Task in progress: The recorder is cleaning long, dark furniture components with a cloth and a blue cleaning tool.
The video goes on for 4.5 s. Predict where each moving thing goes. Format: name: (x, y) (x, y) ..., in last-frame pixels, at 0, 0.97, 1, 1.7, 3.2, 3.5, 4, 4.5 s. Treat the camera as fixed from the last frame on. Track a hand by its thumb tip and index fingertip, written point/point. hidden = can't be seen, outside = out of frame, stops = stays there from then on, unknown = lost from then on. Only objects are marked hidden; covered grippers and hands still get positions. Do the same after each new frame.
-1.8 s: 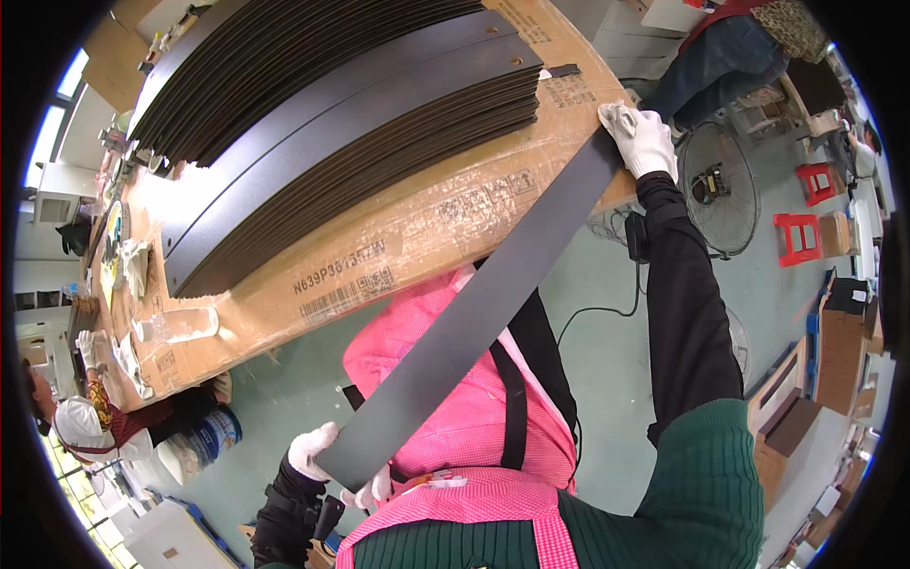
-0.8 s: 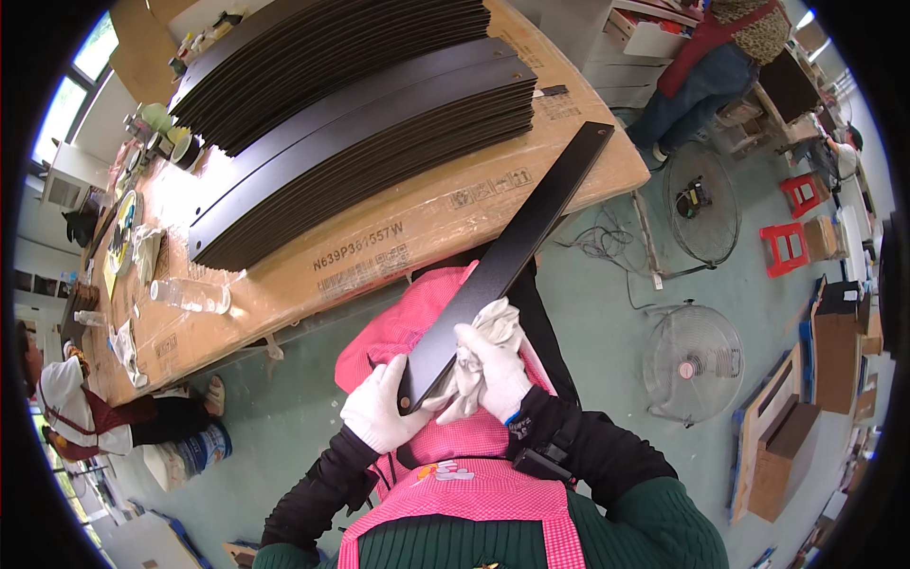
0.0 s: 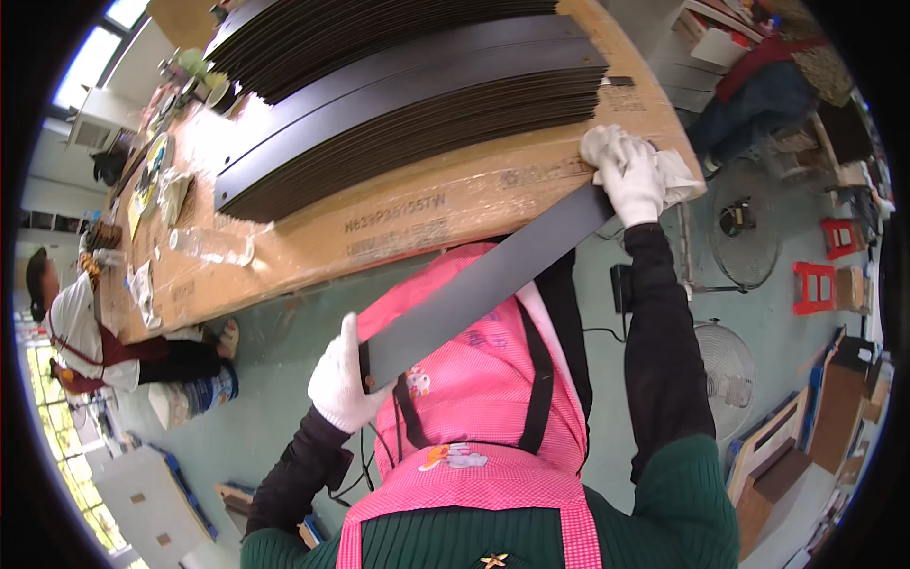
long dark board: (503, 270) (514, 248) (512, 247) (472, 199) (441, 76) (435, 82) hidden hidden
white cleaning cloth: (626, 156) (661, 212) (651, 225) (443, 294) (579, 193) (579, 196) (574, 184) (571, 181)
left hand: (388, 377)/(347, 313) (384, 368)/(361, 307) (383, 369)/(359, 309) (402, 275)/(375, 190) (411, 99)/(387, 81) (412, 102)/(380, 98) (399, 70)/(384, 63) (363, 155)/(346, 106)
right hand: (596, 158)/(614, 137) (648, 205)/(664, 192) (634, 218)/(645, 210) (453, 241)/(463, 274) (566, 206)/(570, 183) (564, 203)/(570, 183) (557, 188)/(570, 168) (550, 176)/(563, 157)

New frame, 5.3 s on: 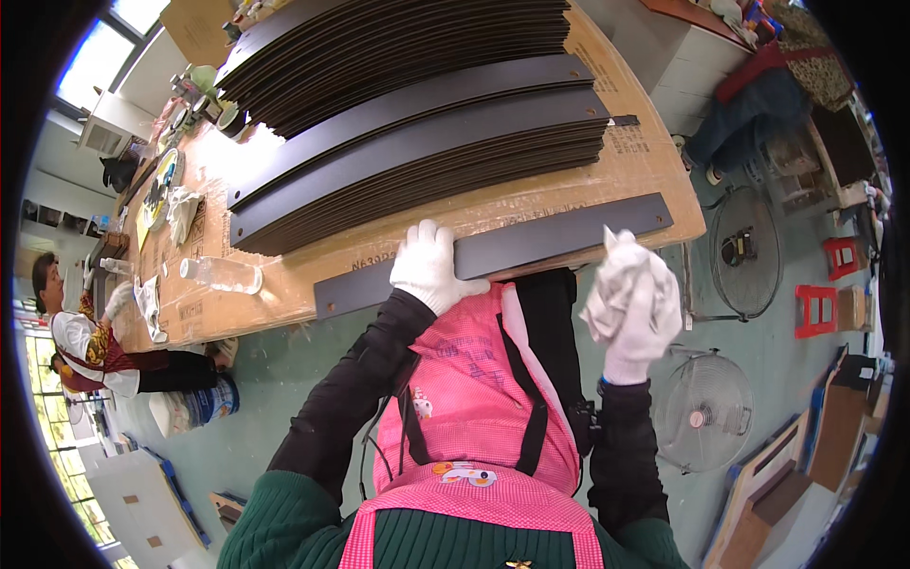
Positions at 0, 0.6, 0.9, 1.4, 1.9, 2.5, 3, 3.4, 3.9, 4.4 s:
long dark board: (495, 250) (514, 253) (511, 251) (516, 236) (497, 248) (468, 257) (490, 249) (547, 237) (533, 240) (534, 234)
white cleaning cloth: (620, 289) (653, 209) (726, 202) (478, 250) (438, 263) (393, 280) (416, 267) (680, 214) (692, 194) (635, 211)
left hand: (476, 285)/(448, 237) (416, 306)/(405, 257) (427, 298)/(413, 251) (432, 283)/(420, 234) (383, 296)/(366, 241) (371, 302)/(353, 254) (366, 306)/(348, 256) (360, 311)/(345, 258) (346, 318)/(335, 262) (527, 268)/(509, 209)
right hand: (638, 274)/(640, 257) (625, 197)/(638, 199) (723, 182)/(720, 189) (427, 269)/(440, 237) (411, 273)/(414, 252) (358, 310)/(355, 289) (382, 295)/(383, 269) (594, 209)/(610, 191) (683, 183)/(696, 189) (620, 204)/(623, 182)

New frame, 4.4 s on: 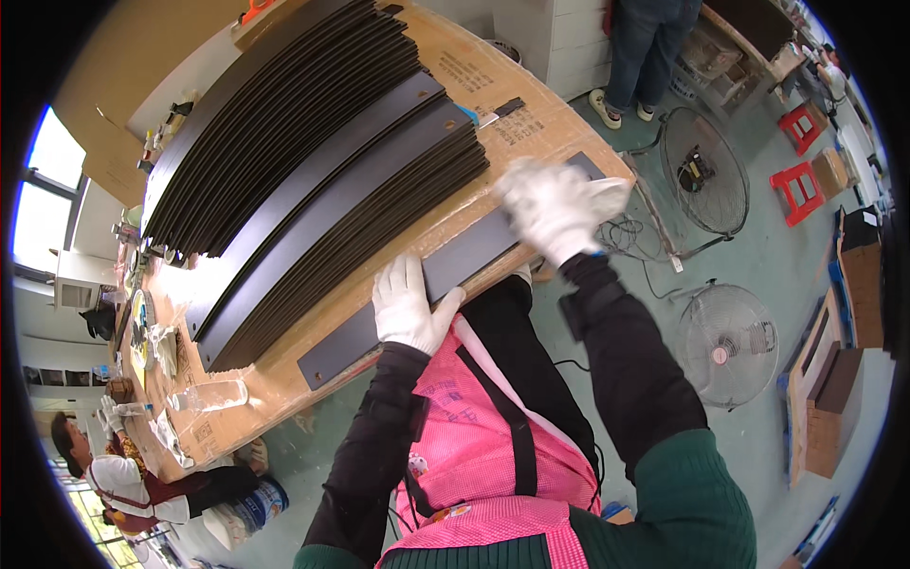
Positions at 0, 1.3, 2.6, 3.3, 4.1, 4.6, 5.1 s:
white cleaning cloth: (555, 192) (546, 216) (597, 188) (603, 179) (603, 167) (604, 169) (599, 164)
left hand: (467, 293)/(426, 244) (431, 318)/(397, 281) (438, 314)/(399, 276) (438, 313)/(401, 276) (432, 318)/(397, 278) stops
right hand: (534, 193)/(532, 167) (497, 217)/(500, 205) (592, 183)/(594, 168) (605, 170)/(614, 167) (596, 173)/(594, 162) (596, 175)/(600, 164) (585, 164)/(591, 155)

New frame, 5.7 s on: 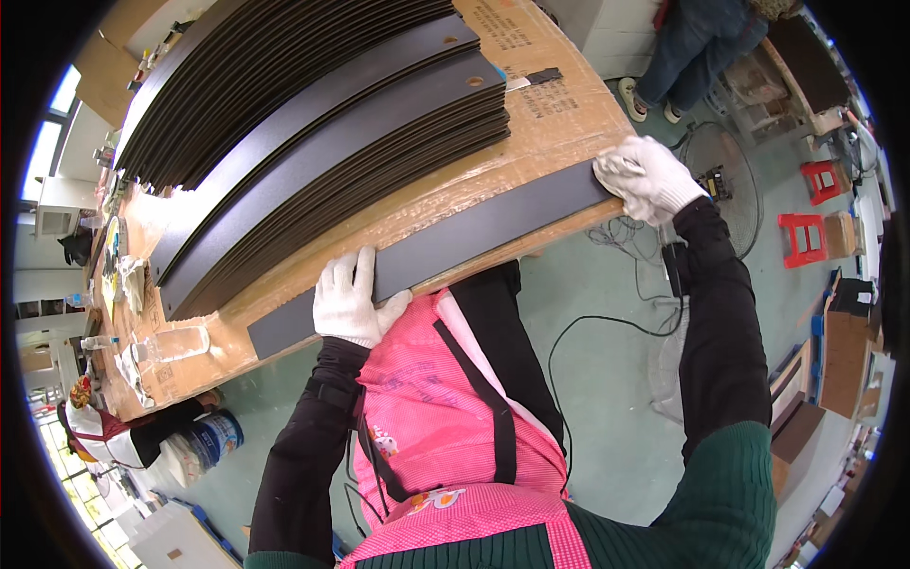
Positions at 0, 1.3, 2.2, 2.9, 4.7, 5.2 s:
long dark board: (439, 245) (432, 248) (431, 249) (430, 250) (410, 259) (396, 264)
white cleaning cloth: (623, 176) (627, 165) (626, 167) (628, 168) (620, 150) (578, 182)
left hand: (401, 295)/(369, 247) (404, 290)/(372, 243) (401, 291)/(371, 242) (402, 290)/(372, 243) (412, 286)/(376, 243) (327, 329)/(280, 277)
right hand: (605, 174)/(615, 160) (612, 171)/(621, 164) (610, 167)/(620, 158) (613, 173)/(618, 157) (601, 153)/(620, 144) (561, 164)/(565, 167)

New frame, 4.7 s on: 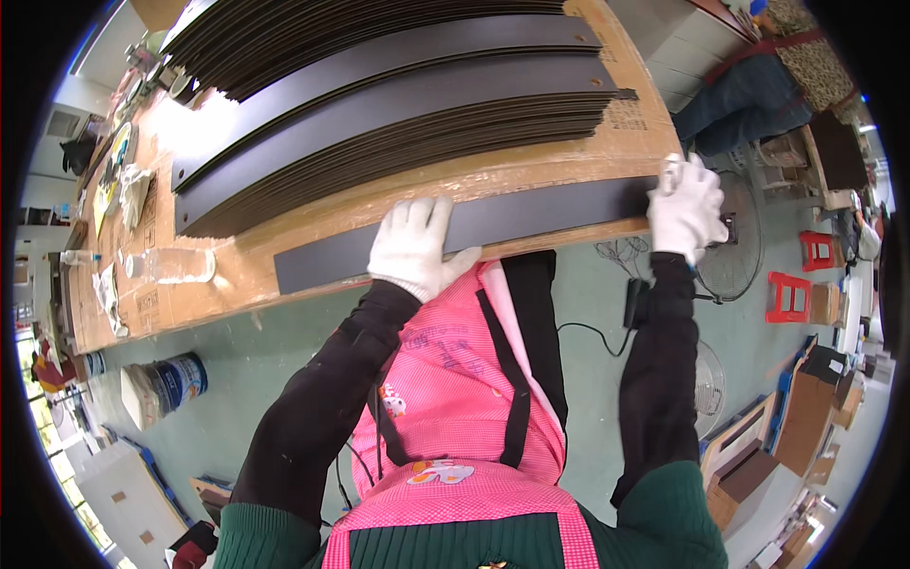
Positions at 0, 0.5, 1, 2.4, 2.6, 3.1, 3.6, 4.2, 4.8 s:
long dark board: (476, 222) (468, 223) (482, 220) (440, 225) (424, 222) (425, 230) (440, 225) (473, 223) (466, 227)
white cleaning cloth: (680, 178) (643, 194) (468, 239) (363, 257) (438, 254) (575, 231) (554, 244) (667, 209) (672, 209)
left hand: (470, 249)/(447, 197) (368, 275)/(331, 207) (311, 290)/(294, 238) (319, 277)/(299, 236) (314, 284)/(294, 236) (307, 286)/(289, 238) (302, 288)/(284, 241) (305, 286)/(292, 236) (301, 289)/(287, 241)
right hand: (663, 175)/(680, 173) (635, 175)/(633, 178) (417, 242)/(420, 227) (325, 299)/(316, 269) (386, 281)/(387, 264) (542, 230)/(552, 204) (528, 255)/(531, 229) (650, 196)/(658, 191) (649, 206)/(665, 187)

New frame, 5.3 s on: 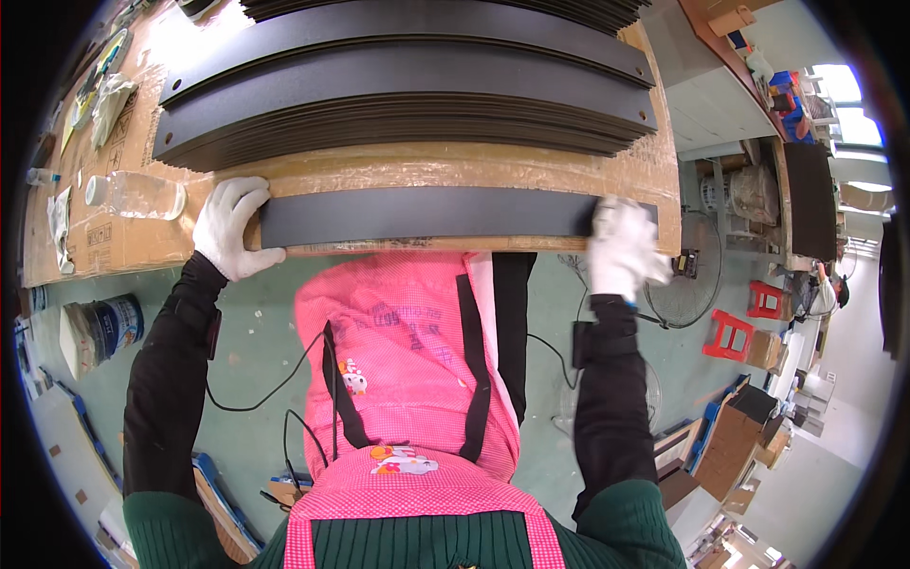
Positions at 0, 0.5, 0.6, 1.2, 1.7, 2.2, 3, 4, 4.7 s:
long dark board: (461, 211) (436, 214) (448, 199) (404, 211) (434, 205) (453, 207) (468, 207) (502, 207) (495, 172)
white cleaning cloth: (628, 235) (509, 220) (408, 218) (484, 217) (393, 214) (356, 211) (378, 209) (619, 308) (555, 355)
left hand: (268, 254)/(262, 195) (285, 245)/(276, 185) (280, 251)/(268, 194) (292, 247)/(276, 191) (288, 249)/(271, 194) (289, 238)/(275, 184) (290, 242)/(274, 189) (396, 263)/(404, 180) (444, 197)/(426, 140)
right hand: (597, 219)/(618, 210) (508, 203)/(502, 200) (377, 210)/(383, 203) (437, 198)/(443, 184) (325, 231)/(332, 202) (294, 231)/(288, 198) (302, 243)/(294, 222) (638, 288)/(630, 295) (571, 336)/(567, 337)

